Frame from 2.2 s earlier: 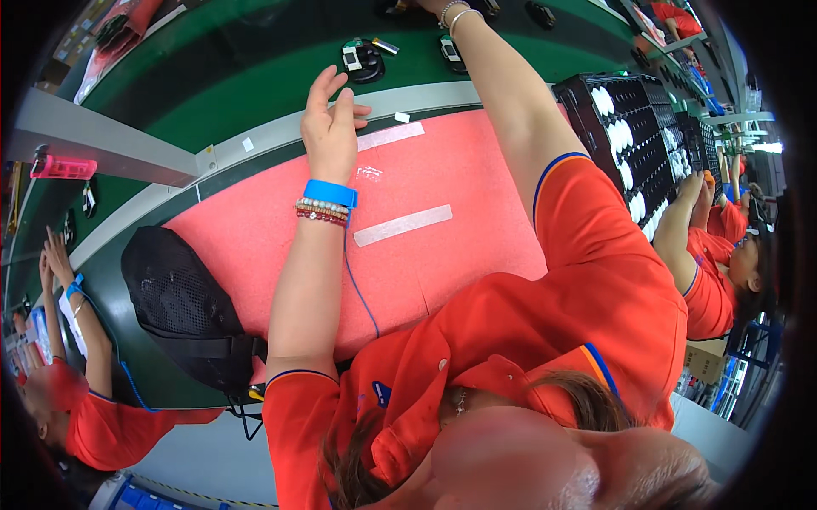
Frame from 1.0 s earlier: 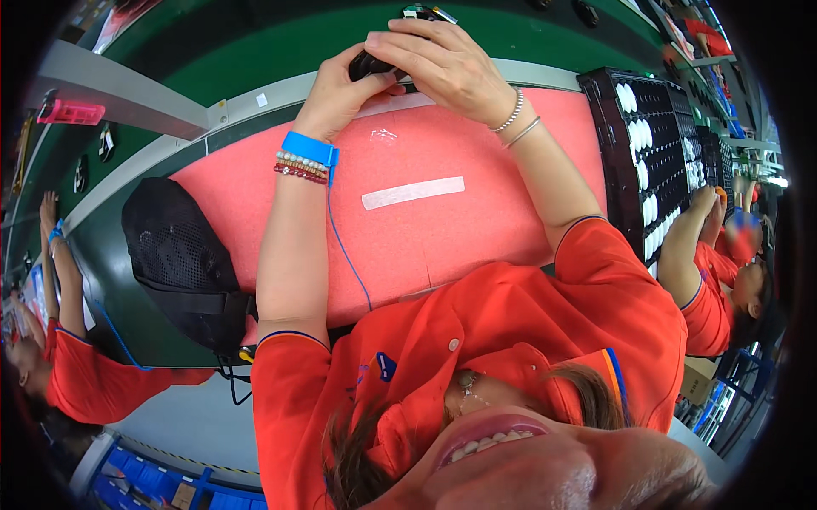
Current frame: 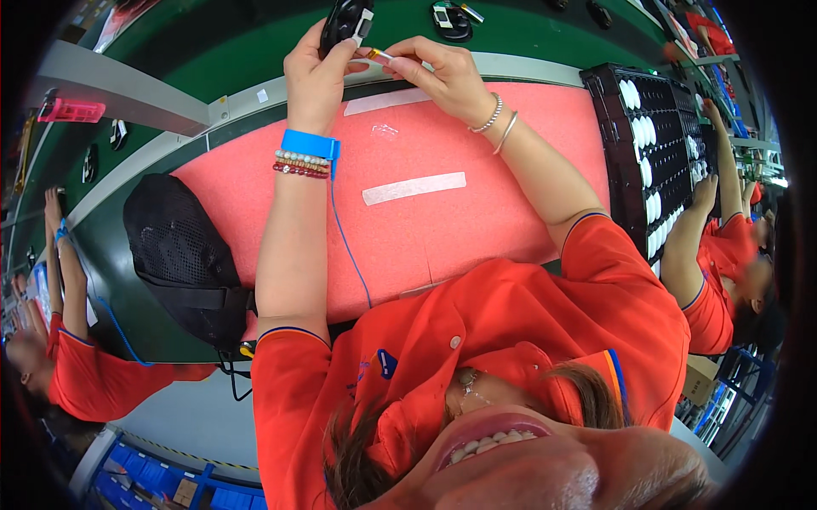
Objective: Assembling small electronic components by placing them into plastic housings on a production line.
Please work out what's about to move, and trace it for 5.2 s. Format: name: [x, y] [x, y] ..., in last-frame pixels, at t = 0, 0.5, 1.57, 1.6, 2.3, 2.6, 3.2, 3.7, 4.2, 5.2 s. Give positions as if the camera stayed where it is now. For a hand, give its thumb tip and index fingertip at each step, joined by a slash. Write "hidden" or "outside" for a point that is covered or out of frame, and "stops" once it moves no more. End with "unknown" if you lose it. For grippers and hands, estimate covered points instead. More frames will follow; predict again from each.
black plastic housing with circuit board and battery: [346, 25] [374, 47] outside outside outside outside stops
black plastic housing with circuit board and battery: [452, 22] [452, 22] [452, 22] [452, 22] [509, 21] [500, 9] [353, 28] [350, 18] [368, 40] [348, 48]
left hand: [352, 40]/[346, 16] [364, 52]/[362, 26] [385, 46]/[336, 16] [381, 46]/[332, 18] [373, 54]/[363, 34] [369, 51]/[361, 35] [363, 50]/[360, 28] [341, 42]/[345, 24] [356, 46]/[351, 23] [390, 44]/[367, 12]
right hand: [394, 63]/[390, 56] [399, 62]/[385, 45] [394, 7]/outside outside [498, 26]/[521, 19] [500, 33]/[510, 13] [394, 47]/[387, 15] [381, 74]/[377, 62] [401, 57]/[388, 38] [418, 28]/[409, 10]

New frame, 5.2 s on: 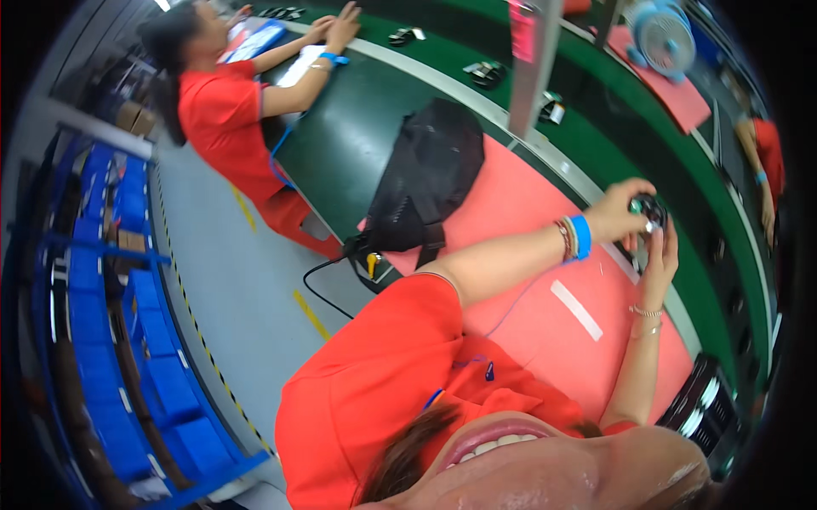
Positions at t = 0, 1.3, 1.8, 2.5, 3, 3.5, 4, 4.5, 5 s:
black plastic housing with circuit board and battery: [647, 212] [684, 221] hidden hidden hidden hidden hidden hidden hidden
left hand: [645, 225]/[652, 194] [631, 229]/[635, 218] [632, 231]/[635, 224] [633, 241]/[638, 240] [630, 245]/[633, 242] [634, 222]/[634, 229] [620, 165]/[624, 172] [628, 177]/[631, 184] [691, 156]/[699, 149]
right hand: [662, 232]/[666, 217] [692, 221]/[697, 215] unknown

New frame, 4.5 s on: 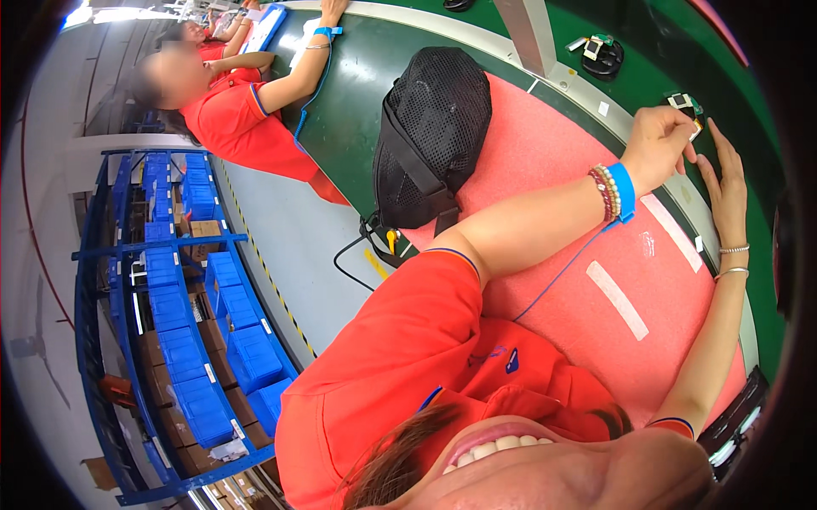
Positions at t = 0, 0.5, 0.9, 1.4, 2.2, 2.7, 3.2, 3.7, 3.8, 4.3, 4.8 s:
black plastic housing with circuit board and battery: [683, 108] [683, 108] [683, 108] [713, 144] [705, 115] [697, 96] [699, 119] [704, 124] [705, 123] [716, 120] [767, 175]
right hand: [706, 155]/[712, 122] [711, 150]/[718, 125] [721, 148]/[729, 132] [706, 143]/[728, 143] [720, 136]/[694, 128] [699, 146]/[696, 146] [697, 146]/[698, 120] [703, 149]/[703, 122] [703, 147]/[702, 120] [697, 122]/[708, 106] unknown

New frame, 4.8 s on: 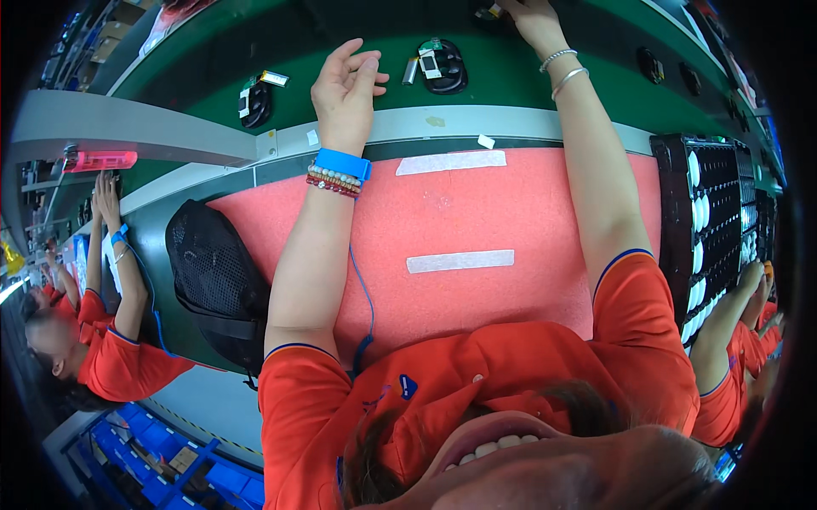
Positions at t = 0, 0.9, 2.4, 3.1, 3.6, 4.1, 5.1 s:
black plastic housing with circuit board and battery: [440, 66] [389, 69] [368, 59] [381, 39] hidden hidden hidden
black plastic housing with circuit board and battery: [255, 102] [255, 102] [255, 102] [255, 102] [255, 102] [255, 102] [354, 69]
left hand: [371, 58]/[361, 43] [378, 65]/[366, 35] [357, 58]/[361, 34] [397, 56]/[359, 27] [358, 55]/[351, 43] [333, 61]/[316, 43] [332, 65]/[320, 47]
right hand: outside [417, 72]/[380, 39] [403, 69]/[383, 48] [406, 48]/[398, 39] unknown

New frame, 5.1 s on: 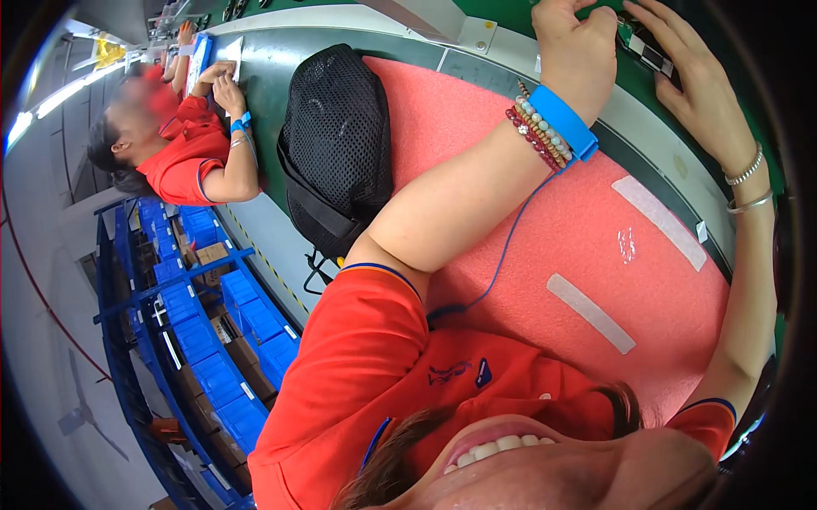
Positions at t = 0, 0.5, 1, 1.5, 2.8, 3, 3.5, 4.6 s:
black plastic housing with circuit board and battery: [641, 41] [631, 31] [644, 27] [634, 25] outside [634, 31] [685, 81] [710, 77]
left hand: [606, 9]/outside [635, 18]/outside [625, 9]/[629, 2] [637, 26]/[632, 11] outside [624, 17]/outside [664, 57]/[666, 23] [703, 92]/[681, 22]
right hand: [651, 65]/[641, 7] [666, 65]/[652, 14] [670, 39]/outside [674, 44]/[681, 25] [653, 60]/[631, 23] [681, 84]/[671, 59] [714, 124]/[717, 93] [704, 85]/[723, 66]

